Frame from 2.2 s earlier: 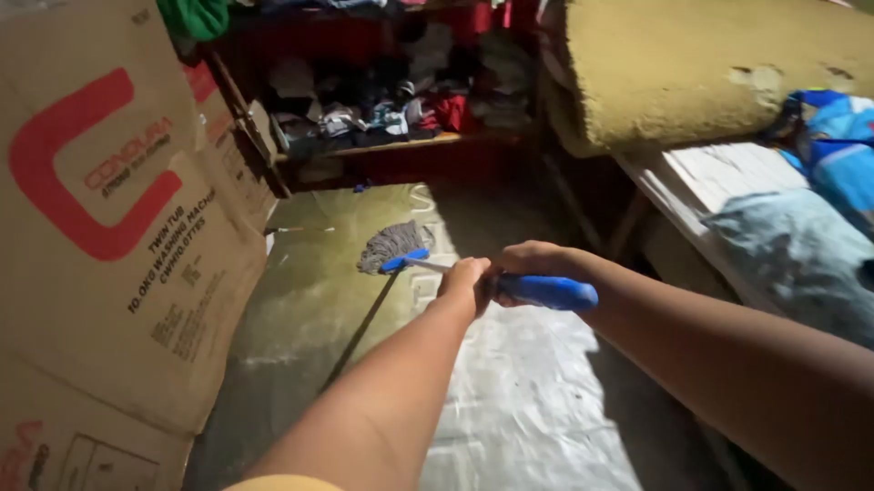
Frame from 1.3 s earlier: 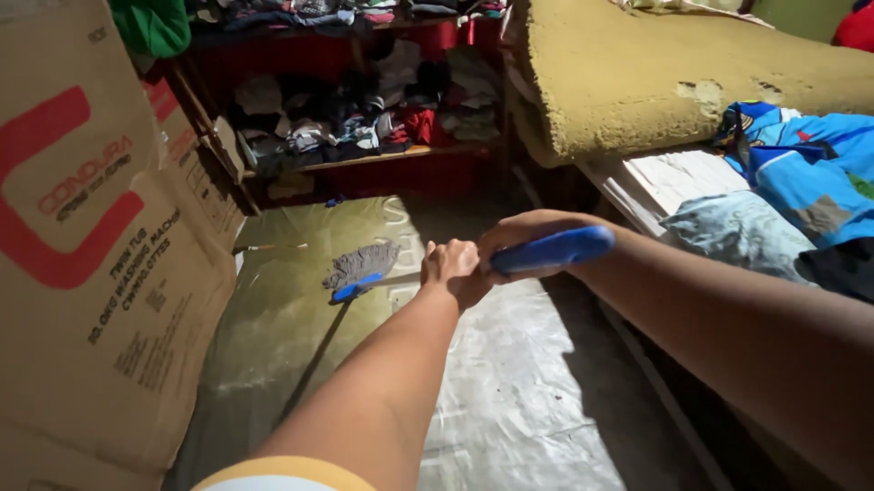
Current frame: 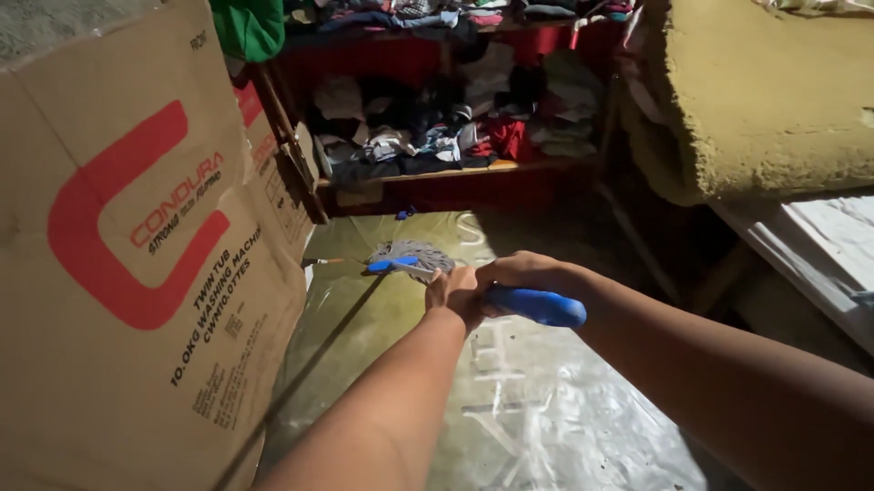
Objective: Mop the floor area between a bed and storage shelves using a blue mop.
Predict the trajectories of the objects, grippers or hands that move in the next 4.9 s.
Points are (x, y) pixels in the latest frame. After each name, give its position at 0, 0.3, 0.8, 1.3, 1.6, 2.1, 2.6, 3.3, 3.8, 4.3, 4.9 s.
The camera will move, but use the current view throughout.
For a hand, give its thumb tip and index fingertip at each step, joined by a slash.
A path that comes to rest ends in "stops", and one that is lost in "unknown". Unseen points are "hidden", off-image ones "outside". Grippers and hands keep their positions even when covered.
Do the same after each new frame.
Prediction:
blue-handled mop with grey string head: (429, 277) (426, 287) (487, 324) (440, 305) (393, 271) (357, 249) (366, 245) (369, 244) (447, 283) (506, 298) (493, 261)
left hand: (493, 301)/(487, 294) (505, 308)/(488, 299) (564, 346)/(543, 338) (495, 320)/(491, 319) (452, 300)/(447, 300) (417, 274)/(408, 276) (429, 258)/(420, 258) (403, 266)/(399, 258) (490, 306)/(493, 298) (546, 325)/(546, 315) (520, 287)/(524, 278)
right hand: (488, 295)/(484, 299) (491, 321)/(490, 303) (562, 340)/(577, 366) (497, 321)/(509, 344) (441, 298)/(444, 314) (404, 267)/(411, 283) (415, 245)/(426, 263) (400, 255)/(404, 271) (485, 301)/(496, 317) (544, 315)/(551, 337) (521, 277)/(526, 293)

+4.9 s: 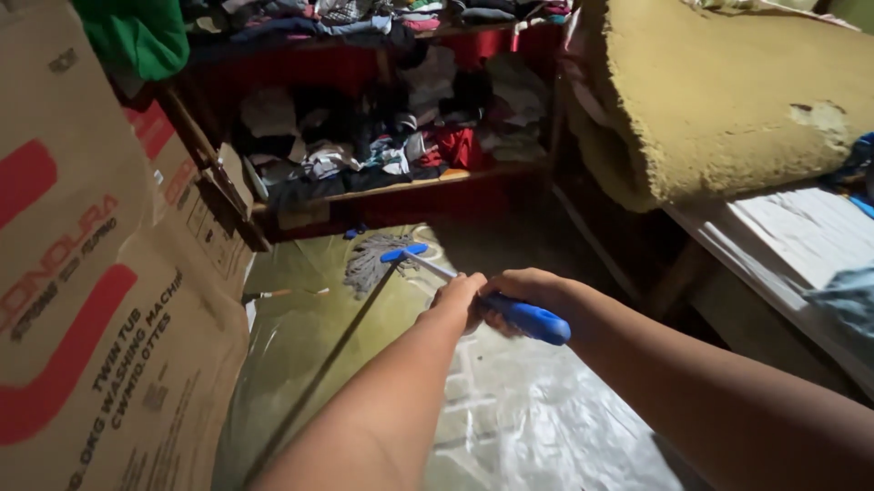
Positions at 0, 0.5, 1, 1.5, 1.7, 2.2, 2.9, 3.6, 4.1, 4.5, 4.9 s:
blue-handled mop with grey string head: (449, 277) (461, 235) (511, 281) (577, 332) (575, 317) (532, 235) (539, 210) (633, 271) (614, 249) (587, 200) (584, 173)
left hand: (481, 303)/(484, 293) (486, 267)/(493, 246) (541, 315)/(548, 293) (625, 341)/(608, 344) (621, 348)/(606, 334) (566, 238)/(552, 248) (572, 238)/(567, 223) (696, 298)/(691, 286) (647, 259)/(641, 267) (608, 228)/(616, 204) (605, 189)/(611, 177)
right hand: (481, 293)/(487, 311) (488, 247)/(486, 262) (555, 293)/(561, 318) (626, 356)/(639, 380) (618, 335)/(621, 354) (564, 248)/(563, 267) (575, 216)/(575, 225) (721, 276)/(719, 285) (657, 259)/(657, 270) (614, 213)/(616, 218) (607, 182)/(604, 187)

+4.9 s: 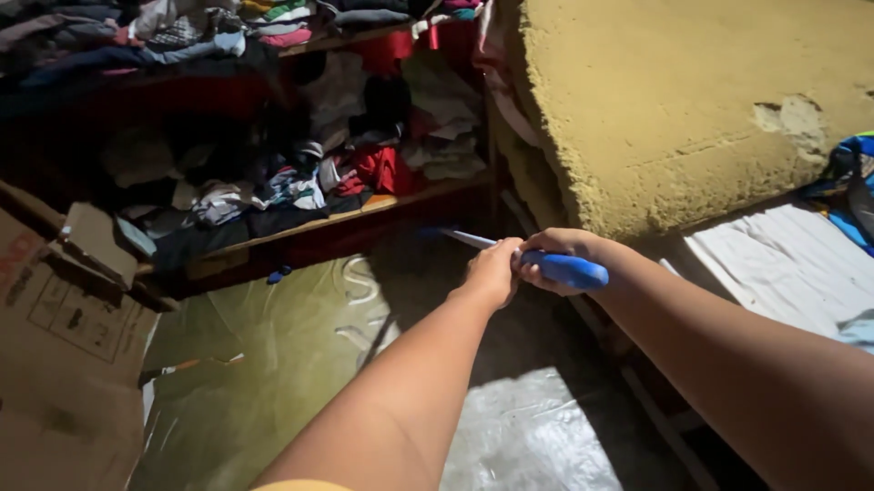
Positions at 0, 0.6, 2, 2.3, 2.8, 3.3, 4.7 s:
blue-handled mop with grey string head: (489, 244) (546, 342) (543, 268) (521, 233) (525, 243) (547, 358) (438, 306)
left hand: (515, 268)/(521, 252) (604, 380)/(609, 360) (572, 308)/(576, 285) (539, 264)/(545, 239) (535, 281)/(547, 246) (618, 380)/(607, 360) (470, 327)/(477, 313)
right hand: (520, 250)/(517, 259) (603, 351)/(606, 366) (573, 280)/(581, 302) (540, 239)/(540, 254) (544, 255)/(546, 268) (618, 388)/(640, 426) (476, 322)/(483, 340)

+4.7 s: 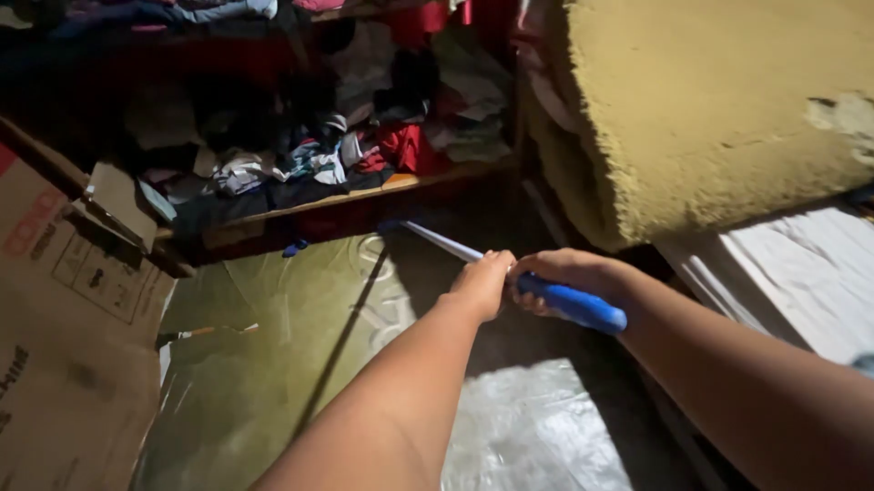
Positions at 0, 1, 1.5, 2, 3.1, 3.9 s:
blue-handled mop with grey string head: (474, 256) (423, 249) (410, 405) (364, 449) (286, 282) (265, 289)
left hand: (501, 281)/(510, 268) (458, 288)/(464, 255) (476, 422)/(482, 386) (441, 469)/(450, 430) (288, 334)/(305, 286) (321, 320)/(328, 279)
right hand: (510, 271)/(517, 288) (458, 265)/(464, 287) (480, 456)/(488, 479) outside (308, 293)/(317, 311) (296, 315)/(310, 340)

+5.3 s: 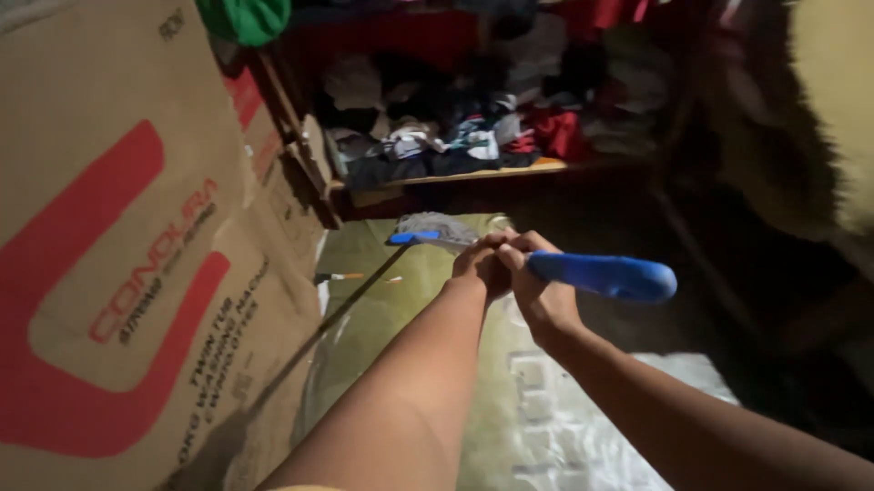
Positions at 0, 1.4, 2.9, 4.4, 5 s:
blue-handled mop with grey string head: (460, 245) (370, 278) (538, 384) (622, 277) outside
left hand: (519, 277)/(505, 272) (459, 275)/(445, 271) (652, 406)/(640, 377) (660, 299)/(655, 290) outside
right hand: (504, 250)/(504, 257) (436, 275)/(428, 275) (633, 429)/(617, 405) (712, 307)/(694, 291) outside

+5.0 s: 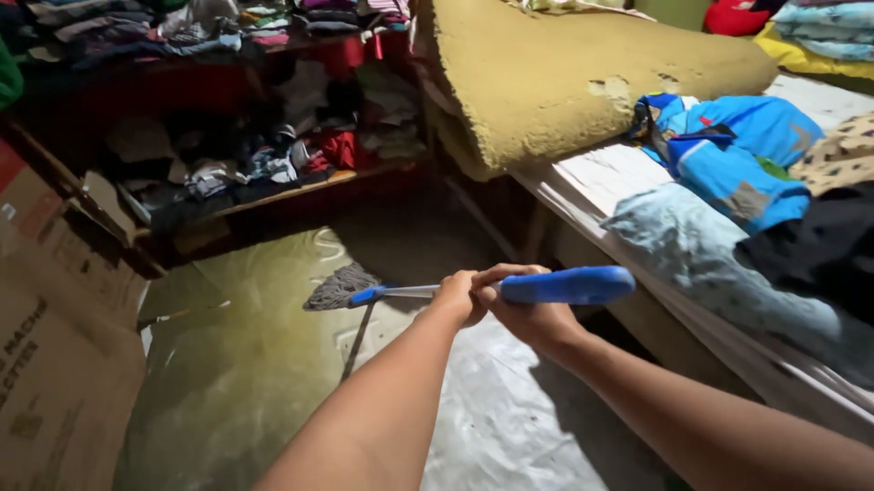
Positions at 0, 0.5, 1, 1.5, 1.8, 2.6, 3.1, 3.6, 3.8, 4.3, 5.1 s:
blue-handled mop with grey string head: (432, 291) (453, 318) (439, 260) (420, 237) (426, 250) (463, 296) (417, 268) (415, 235) (414, 235) (443, 276) (441, 234)
left hand: (487, 291)/(486, 286) (502, 297)/(506, 294) (467, 246)/(477, 252) (453, 261)/(457, 250) (466, 270)/(473, 263) (507, 304)/(510, 298) (453, 274)/(453, 283) (448, 253)/(456, 251) (443, 256)/(460, 248) (505, 284)/(513, 276) (481, 259)/(484, 243)
right hand: (483, 293)/(474, 285) (513, 325)/(505, 316) (479, 253)/(472, 249) (461, 246)/(452, 236) (483, 244)/(466, 251) (528, 309)/(543, 315) (459, 287)/(466, 294) (461, 245)/(469, 256) (477, 234)/(474, 247) (543, 255)/(534, 271) (480, 234)/(490, 247)

